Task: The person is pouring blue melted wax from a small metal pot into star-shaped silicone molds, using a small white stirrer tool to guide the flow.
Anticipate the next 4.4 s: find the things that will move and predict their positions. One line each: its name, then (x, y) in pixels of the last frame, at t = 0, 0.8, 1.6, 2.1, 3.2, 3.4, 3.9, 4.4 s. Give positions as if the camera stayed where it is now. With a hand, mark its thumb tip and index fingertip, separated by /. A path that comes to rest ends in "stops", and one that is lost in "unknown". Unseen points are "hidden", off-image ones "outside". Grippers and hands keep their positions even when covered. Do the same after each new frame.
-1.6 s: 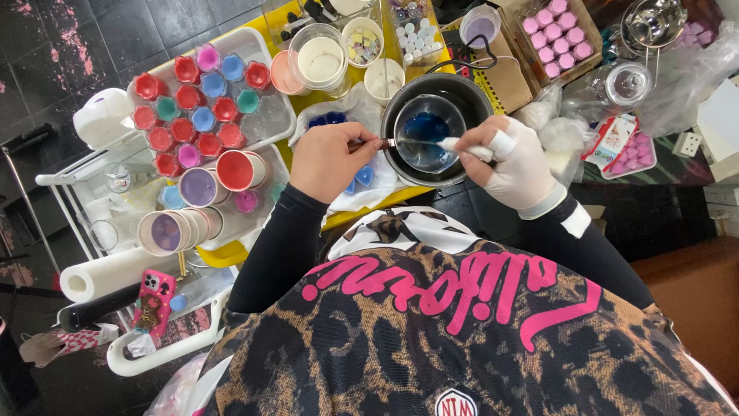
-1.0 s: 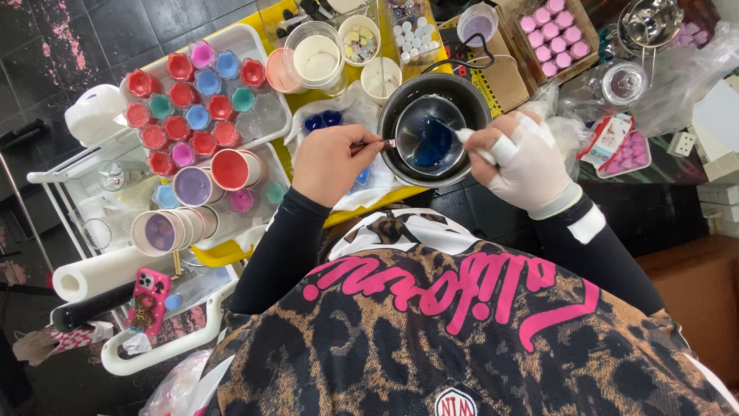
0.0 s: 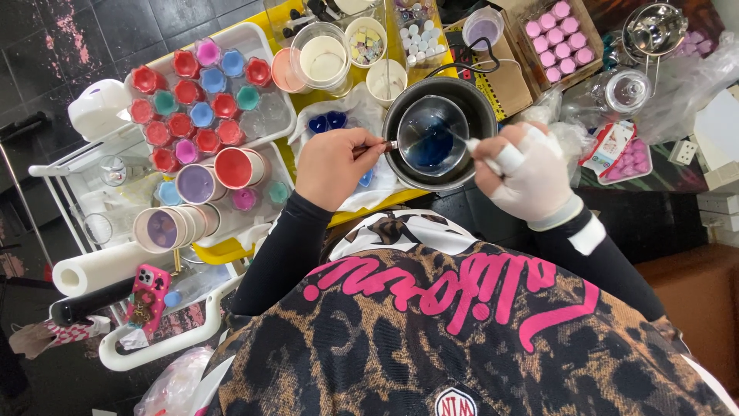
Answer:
small metal pot with wooden handle: (432, 135) (435, 136) (436, 135) (436, 136) (436, 132) (437, 130) (440, 120) (448, 96)
white-handled metal stirring spoon: (473, 144) (479, 129) (468, 145) (486, 120) (489, 145) (489, 133) (503, 120) (518, 113)
left hand: (383, 150)/(378, 146) (386, 151)/(382, 145) (386, 151)/(380, 146) (385, 150)/(381, 146) (388, 152)/(382, 145) (387, 152)/(377, 146) (391, 151)/(383, 150) (390, 125)/(384, 126)
right hand: (480, 162)/(479, 153) (490, 140)/(496, 138) (485, 156)/(486, 148) (502, 135)/(506, 133) (501, 159)/(498, 150) (498, 152)/(495, 140) (512, 136)/(519, 137) (531, 131)/(538, 132)

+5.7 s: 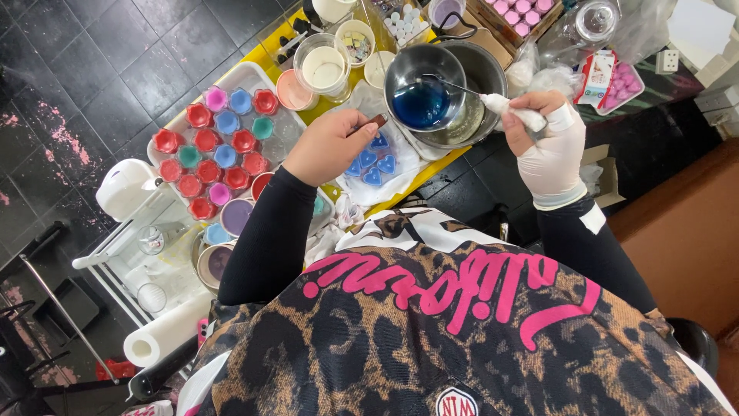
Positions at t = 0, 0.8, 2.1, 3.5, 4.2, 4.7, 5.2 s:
small metal pot with wooden handle: (424, 89) (397, 108) (349, 138) (338, 133) (322, 128) stops
white-handled metal stirring spoon: (492, 102) (464, 114) (396, 143) (392, 153) (402, 136) (412, 128) (408, 127)
left hand: (374, 130)/(369, 135) (349, 147)/(347, 155) (329, 189)/(329, 185) (332, 186)/(328, 180) (320, 180)/(319, 176) stops
right hand: (507, 114)/(519, 108) (483, 126)/(493, 118) (407, 155)/(407, 143) (409, 153)/(402, 149) (422, 140)/(417, 134) (425, 132)/(423, 127) (414, 134)/(415, 124)

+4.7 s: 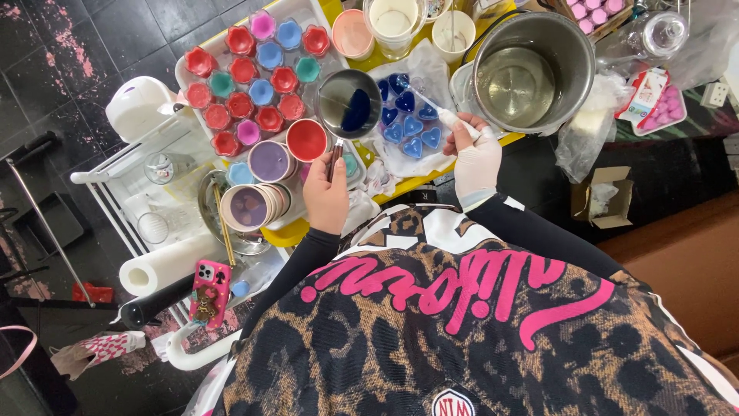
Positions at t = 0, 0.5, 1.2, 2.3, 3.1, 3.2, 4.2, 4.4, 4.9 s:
small metal pot with wooden handle: (349, 104) (350, 105) (354, 104) (362, 96) (355, 84) stops
white-handled metal stirring spoon: (446, 117) (441, 115) (442, 115) (413, 129) (451, 114) (450, 113) (439, 114) (416, 117) (403, 120)
left hand: (341, 161)/(339, 154) (342, 162)/(340, 155) (344, 161)/(343, 155) (352, 155)/(348, 146) (349, 148)/(345, 137) stops
right hand: (458, 123)/(457, 117) (447, 123)/(448, 112) (447, 129)/(448, 115) (426, 136)/(423, 128) (463, 124)/(462, 115) (461, 123)/(461, 113) (450, 129)/(450, 115) (425, 132)/(424, 116) (418, 126)/(414, 118)

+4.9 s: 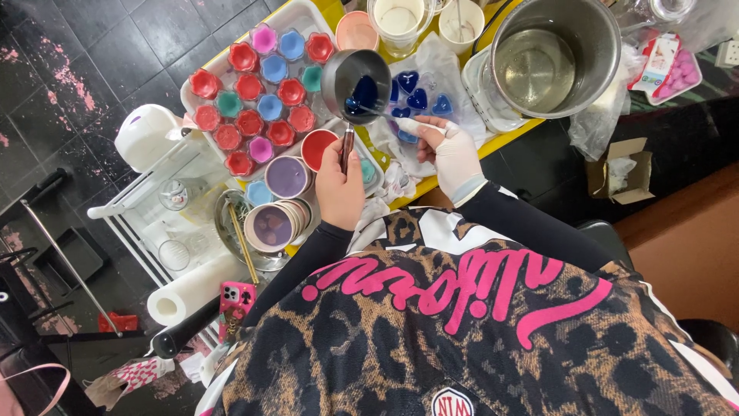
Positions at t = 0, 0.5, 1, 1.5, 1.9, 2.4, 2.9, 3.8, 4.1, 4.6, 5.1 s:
small metal pot with wooden handle: (357, 87) (342, 80) (338, 79) (341, 83) (347, 83) (351, 85) (341, 79) (351, 82) (352, 86) (351, 85) (340, 82)
white-handled metal stirring spoon: (406, 124) (438, 114) (441, 113) (439, 113) (415, 114) (410, 117) (445, 113) (428, 112) (408, 115) (419, 117) (446, 114)
left hand: (354, 153)/(348, 141) (343, 146)/(340, 136) (340, 146)/(338, 137) (342, 148)/(338, 136) (347, 149)/(343, 137) (352, 152)/(344, 137) (345, 146)/(338, 132) (352, 150)/(342, 134) (353, 152)/(345, 136) (351, 153)/(341, 136) (344, 149)/(336, 133)
right hand: (422, 128)/(416, 120) (458, 121)/(451, 112) (452, 122)/(450, 111) (447, 127)/(447, 113) (423, 127)/(422, 112) (426, 122)/(421, 114) (459, 119)/(456, 112) (438, 128)/(441, 112) (418, 123)/(416, 113) (437, 121)/(431, 113) (458, 120)/(457, 113)

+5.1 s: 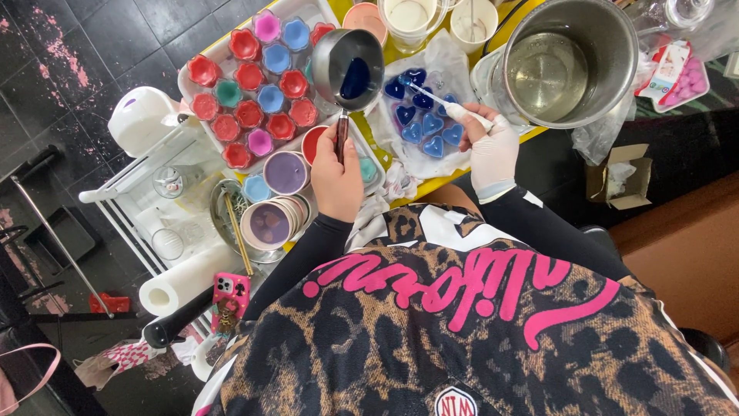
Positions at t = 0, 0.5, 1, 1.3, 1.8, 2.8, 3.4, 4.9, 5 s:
white-handled metal stirring spoon: (453, 109) (442, 113) (420, 107) (411, 113) (431, 111) (444, 111) (431, 107) (441, 106) (440, 107)
right hand: (465, 116)/(464, 108) (449, 129)/(451, 116) (430, 121)/(429, 107) (423, 119)/(419, 112) (449, 117)/(444, 108) (453, 127)/(453, 112) (441, 123)/(443, 109) (448, 113)/(450, 104) (449, 115)/(449, 106)

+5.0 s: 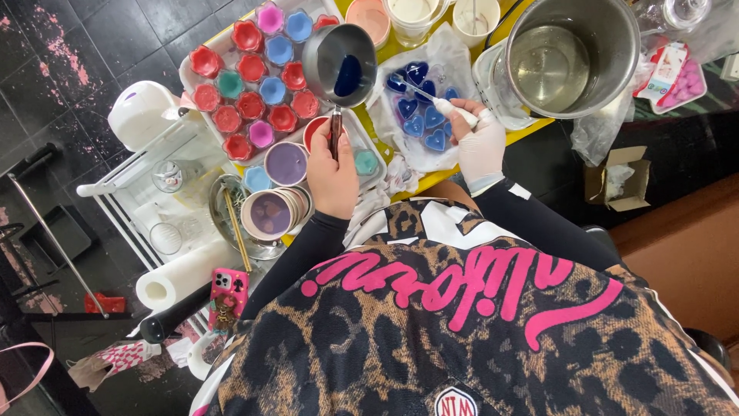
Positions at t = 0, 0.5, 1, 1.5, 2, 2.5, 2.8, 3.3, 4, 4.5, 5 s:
small metal pot with wooden handle: (341, 66) (343, 66) (350, 69) (348, 70) (346, 70) (344, 71) (344, 71) (345, 72) (346, 72) (349, 72) (356, 72)
white-handled metal stirring spoon: (442, 105) (435, 107) (431, 101) (450, 109) (437, 122) (435, 119) (433, 123) (434, 119) (434, 118) (446, 116) (409, 110)
right hand: (451, 113)/(451, 104) (443, 123)/(444, 110) (440, 116)/(438, 102) (460, 116)/(460, 108) (440, 143)/(440, 130) (438, 143)/(433, 129) (438, 149)/(433, 133) (437, 143)/(433, 130) (436, 143)/(432, 128) (451, 136)/(451, 127) (420, 119)/(418, 109)

